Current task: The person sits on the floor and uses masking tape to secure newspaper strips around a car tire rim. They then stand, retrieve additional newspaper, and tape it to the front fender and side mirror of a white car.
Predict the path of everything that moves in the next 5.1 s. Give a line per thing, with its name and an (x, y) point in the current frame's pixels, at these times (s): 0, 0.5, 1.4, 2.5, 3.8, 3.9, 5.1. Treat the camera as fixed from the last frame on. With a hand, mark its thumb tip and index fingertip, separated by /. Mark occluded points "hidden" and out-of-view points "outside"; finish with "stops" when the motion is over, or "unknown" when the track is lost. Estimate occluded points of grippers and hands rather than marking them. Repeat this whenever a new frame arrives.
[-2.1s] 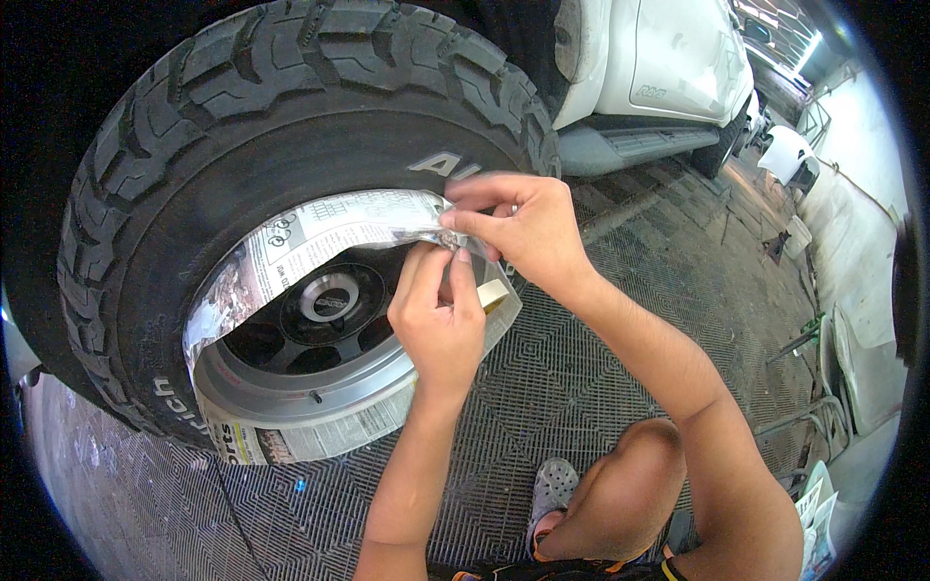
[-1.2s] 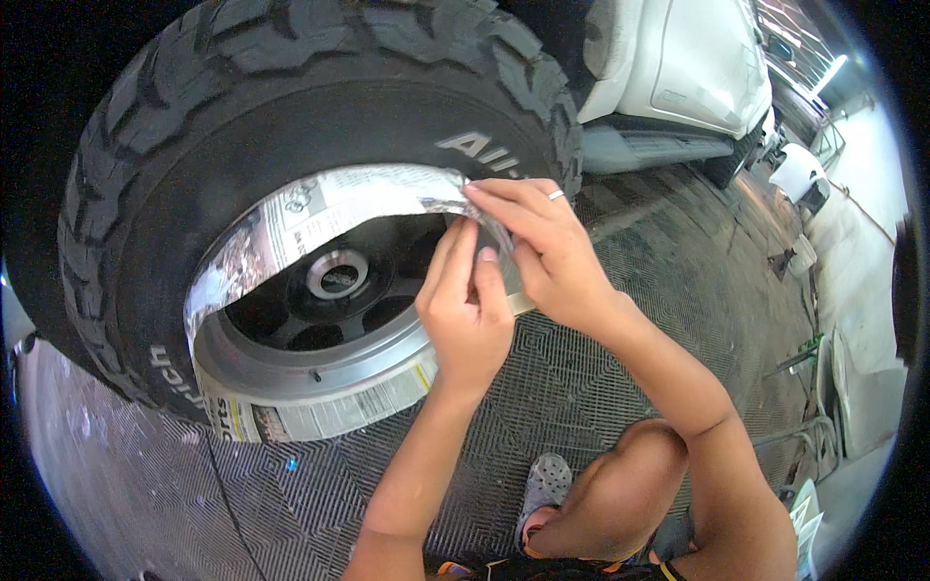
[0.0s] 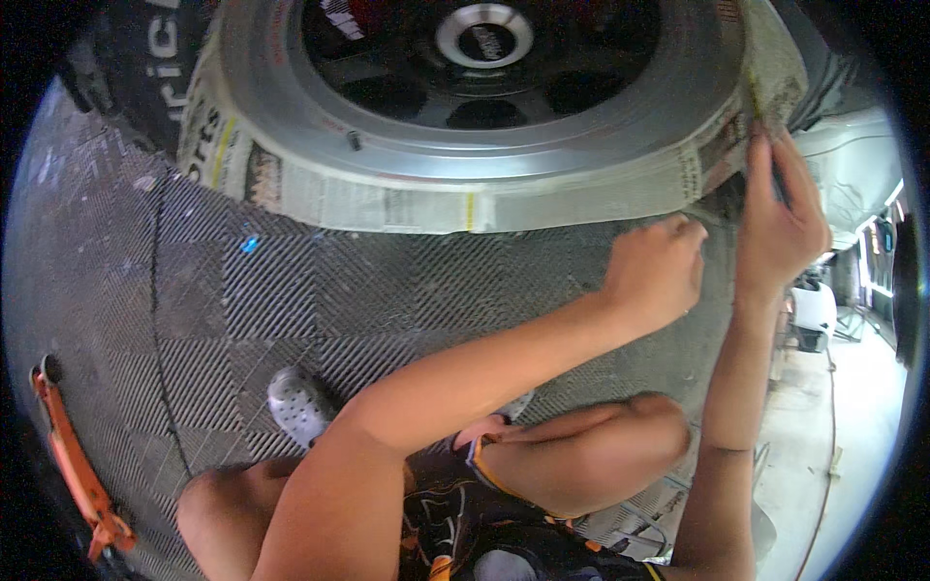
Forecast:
masking tape roll: hidden (533, 339) (231, 280) (478, 334) (602, 474) (599, 481) hidden
stack of newspapers: (760, 577) (760, 577) (760, 577) (760, 577) (760, 577) (760, 577) outside
left hand: (690, 251)/(696, 236) (562, 279)/(555, 267) (228, 193)/(181, 130) (493, 331)/(488, 301) (641, 443)/(639, 450) (633, 460)/(625, 469) outside
right hand: (757, 136)/(768, 124) (650, 269)/(657, 258) (533, 300)/(536, 290) (478, 324)/(471, 302) outside outside outside

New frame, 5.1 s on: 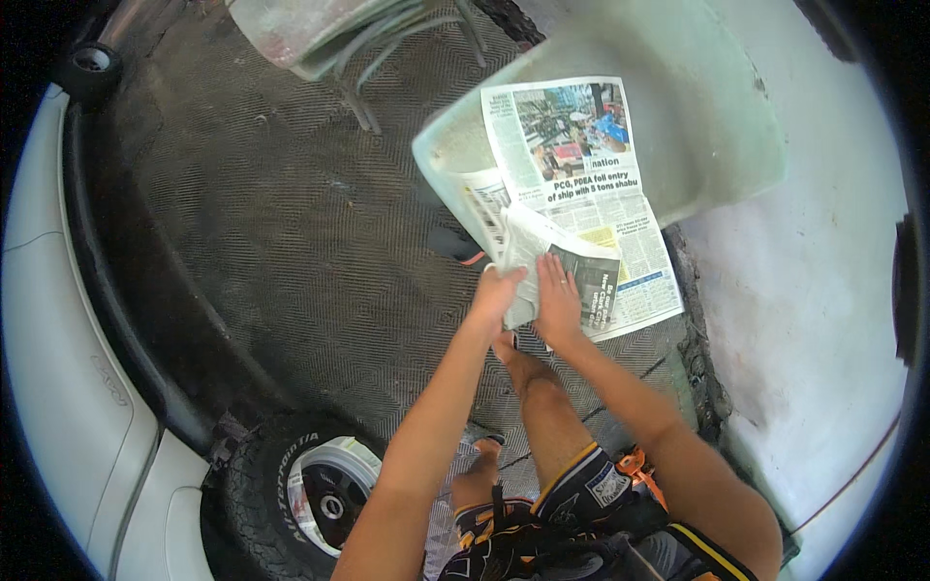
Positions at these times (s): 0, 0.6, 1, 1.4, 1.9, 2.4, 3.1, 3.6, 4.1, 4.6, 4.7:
masking tape roll: hidden (335, 504) (368, 524) (313, 510) (258, 443) (213, 367) (87, 162) (116, 210) (98, 123) (97, 62) (99, 73)
stack of newspapers: (578, 196) (698, 176) (739, 209) (688, 396) (90, 142) (86, 153) hidden hidden hidden hidden hidden
left hand: (526, 269)/(525, 262) (363, 479)/(351, 473) (377, 503)/(378, 498) (317, 491)/(320, 482) (314, 462)/(322, 458) (218, 359)/(226, 350) (94, 139)/(101, 136) (127, 185)/(133, 186) (112, 82)/(116, 78) (107, 42)/(111, 45) (111, 51)/(115, 55)
right hand: (536, 309)/(543, 257) (756, 264)/(758, 244) (805, 321)/(817, 282) (803, 484)/(839, 441) unknown

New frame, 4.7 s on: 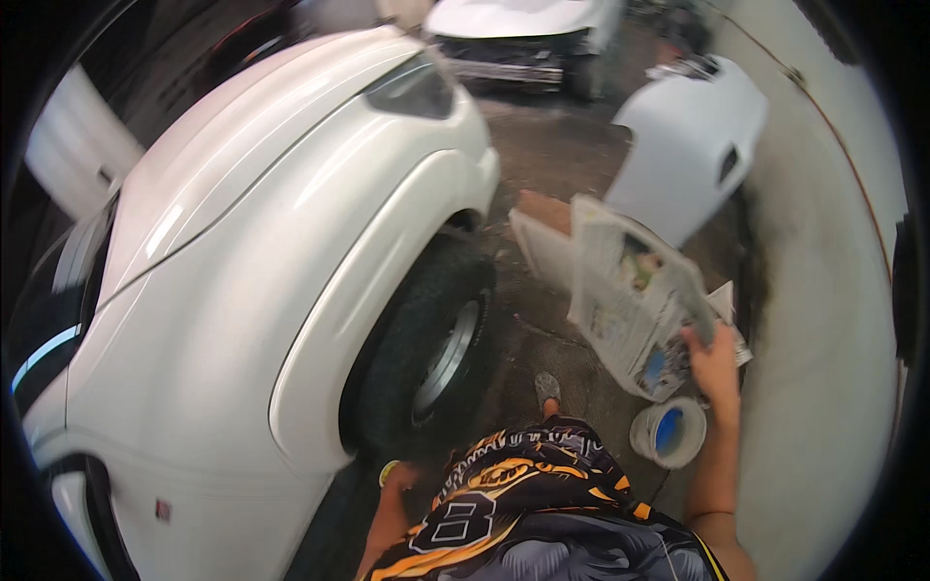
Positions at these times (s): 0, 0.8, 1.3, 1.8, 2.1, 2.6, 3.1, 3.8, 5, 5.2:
masking tape roll: (388, 474) hidden hidden (444, 569) (370, 538) (381, 543) (397, 500) hidden outside (369, 580)
stack of newspapers: (634, 298) outside (154, 166) (178, 202) stops
folded newspaper sheet (metro page): hidden hidden (151, 230) (110, 232) (389, 496) (374, 476) (413, 424) (464, 494) (447, 512) (431, 549)
left hand: (417, 471)/(416, 468) (477, 521)/(478, 520) (518, 542)/(521, 538) (443, 546)/(447, 546) (383, 521)/(364, 512) (400, 505)/(389, 499) (448, 474)/(430, 471) (447, 573)/(436, 564) outside (432, 558)/(388, 548)
right hand: (688, 332)/(695, 315) (361, 249)/(294, 237) (184, 224)/(166, 210) (134, 187)/(139, 179) (389, 496)/(396, 495) (380, 443)/(382, 443) (371, 390)/(363, 390) (472, 382)/(464, 369) (452, 423)/(443, 418) (420, 520)/(406, 524)

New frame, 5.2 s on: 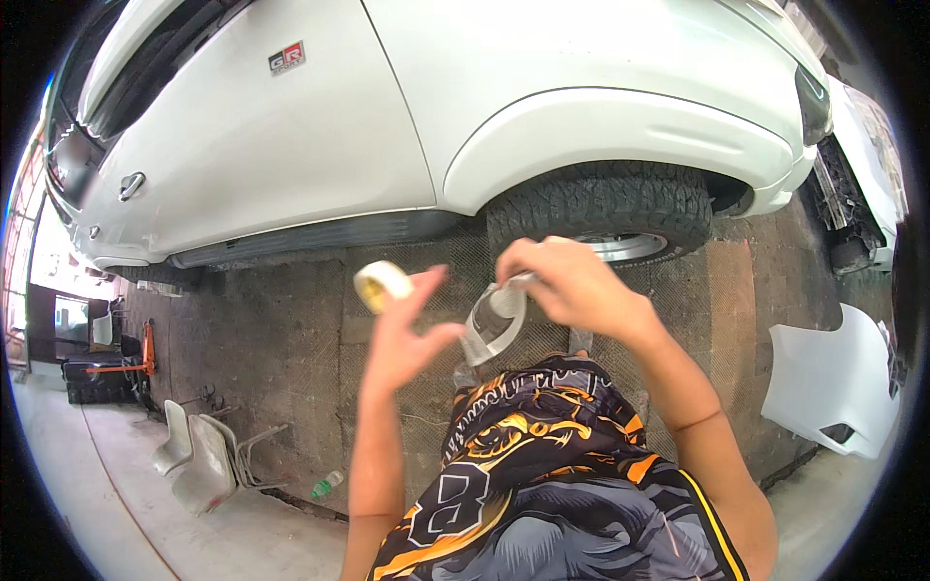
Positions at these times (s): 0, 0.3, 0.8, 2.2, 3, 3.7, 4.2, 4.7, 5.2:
masking tape roll: (382, 286) (397, 256) (398, 249) (385, 252) (384, 263) (312, 274) (158, 359) hidden hidden
folded newspaper sheet (metro page): (496, 320) (470, 250) (486, 270) (482, 274) (481, 290) (467, 301) (387, 334) (417, 333) (421, 335)
left hand: (458, 333)/(439, 281) (461, 272)/(458, 255) (465, 269)/(457, 242) (466, 268)/(444, 283) (464, 281)/(449, 287) (416, 306)/(413, 293) (181, 353)/(178, 339) (184, 367)/(183, 355) (192, 366)/(191, 354)
right hand: (526, 287)/(516, 274) (490, 267)/(517, 186) (486, 258)/(477, 247) (492, 248)/(480, 245) (491, 263)/(481, 257) (469, 331)/(458, 265) (555, 312)/(552, 304) (594, 295)/(597, 276) (600, 304)/(592, 275)

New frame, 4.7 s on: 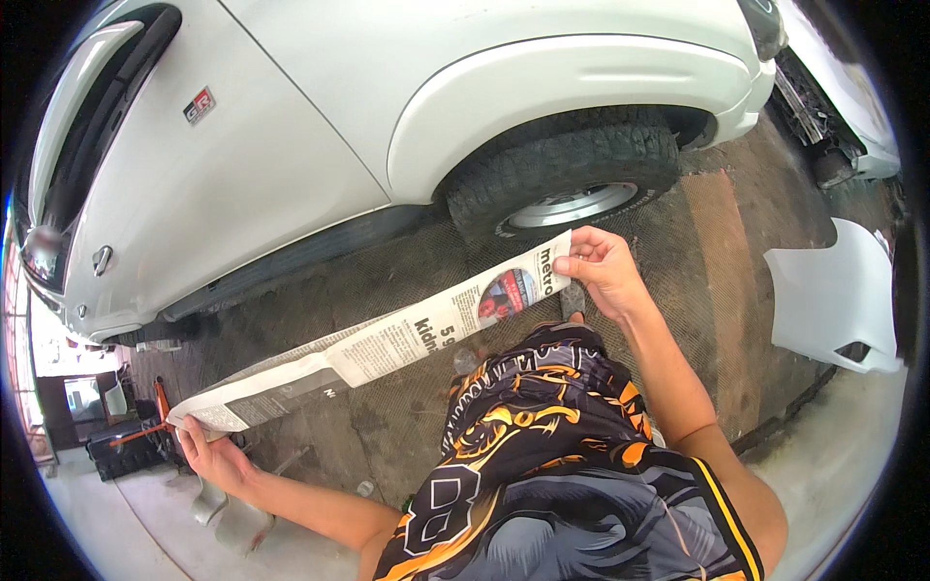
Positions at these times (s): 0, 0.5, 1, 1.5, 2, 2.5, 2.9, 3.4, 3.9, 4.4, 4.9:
masking tape roll: hidden hidden hidden hidden hidden hidden hidden hidden (333, 358) (370, 344) (384, 370)
folded newspaper sheet (metro page): (381, 341) (386, 341) (387, 329) (390, 322) (410, 321) (411, 323) (461, 342) (480, 351) (486, 288) (560, 249) (571, 238)
left hand: (183, 420)/(181, 409) (191, 417)/(189, 406) (194, 412)/(191, 400) (199, 406)/(197, 397) (228, 389)/(232, 385) (270, 379)/(273, 380) (349, 347)/(348, 349) (378, 353)/(374, 354) (351, 341)/(351, 339) (397, 323)/(396, 322) (355, 349)/(350, 338)
right hand: (557, 263)/(557, 241) (563, 272)/(549, 242) (570, 242)/(561, 229) (572, 238)/(562, 224) (581, 241)/(577, 235) (567, 251)/(564, 248) (588, 319)/(590, 316) (591, 355)/(593, 355) (633, 218)/(631, 211) (714, 166)/(709, 160) (724, 148)/(717, 139)

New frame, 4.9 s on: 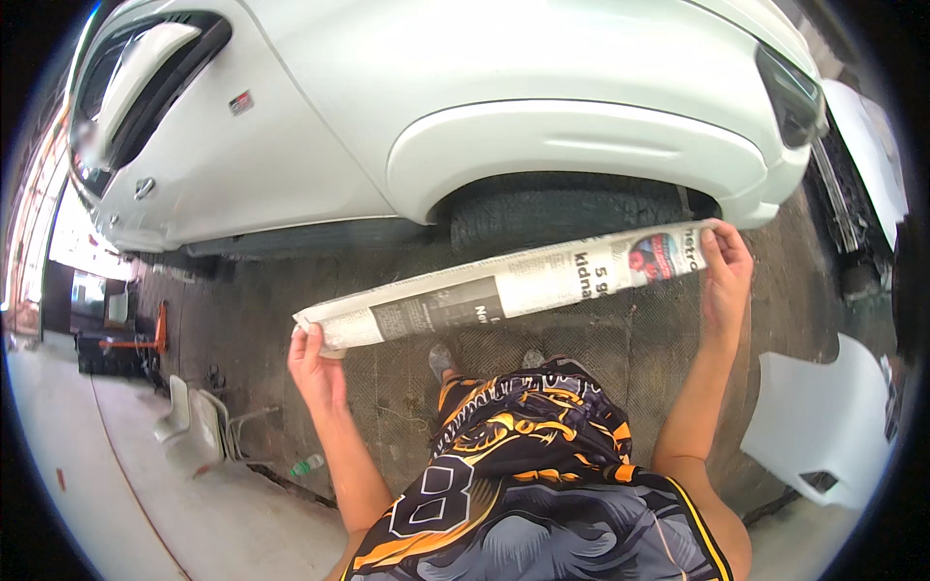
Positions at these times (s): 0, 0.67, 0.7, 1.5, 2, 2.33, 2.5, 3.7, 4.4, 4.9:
masking tape roll: (333, 350) hidden hidden hidden (320, 388) (316, 352) (339, 281) (359, 263) (390, 280) (407, 295)
folded newspaper sheet (metro page): (504, 288) (523, 340) (533, 338) (533, 328) (437, 317) (471, 231) (444, 232) (412, 263) (439, 278) (449, 283)
left hand: (314, 326)/(315, 316) (400, 358)/(396, 357) (421, 347)/(418, 346) (426, 322)/(422, 321) (317, 362)/(316, 364) (351, 322)/(332, 313) (431, 301)/(386, 254) (416, 272)/(414, 258) (448, 298)/(447, 284) (455, 318)/(455, 305)
right hand: (708, 234)/(705, 223) (626, 312)/(626, 310) (646, 311)/(645, 309) (640, 324)/(640, 324) (553, 254)/(549, 254) (536, 164)/(533, 160) (462, 168)/(460, 157) (446, 282)/(436, 264) (447, 271)/(437, 261) (487, 151)/(469, 131)

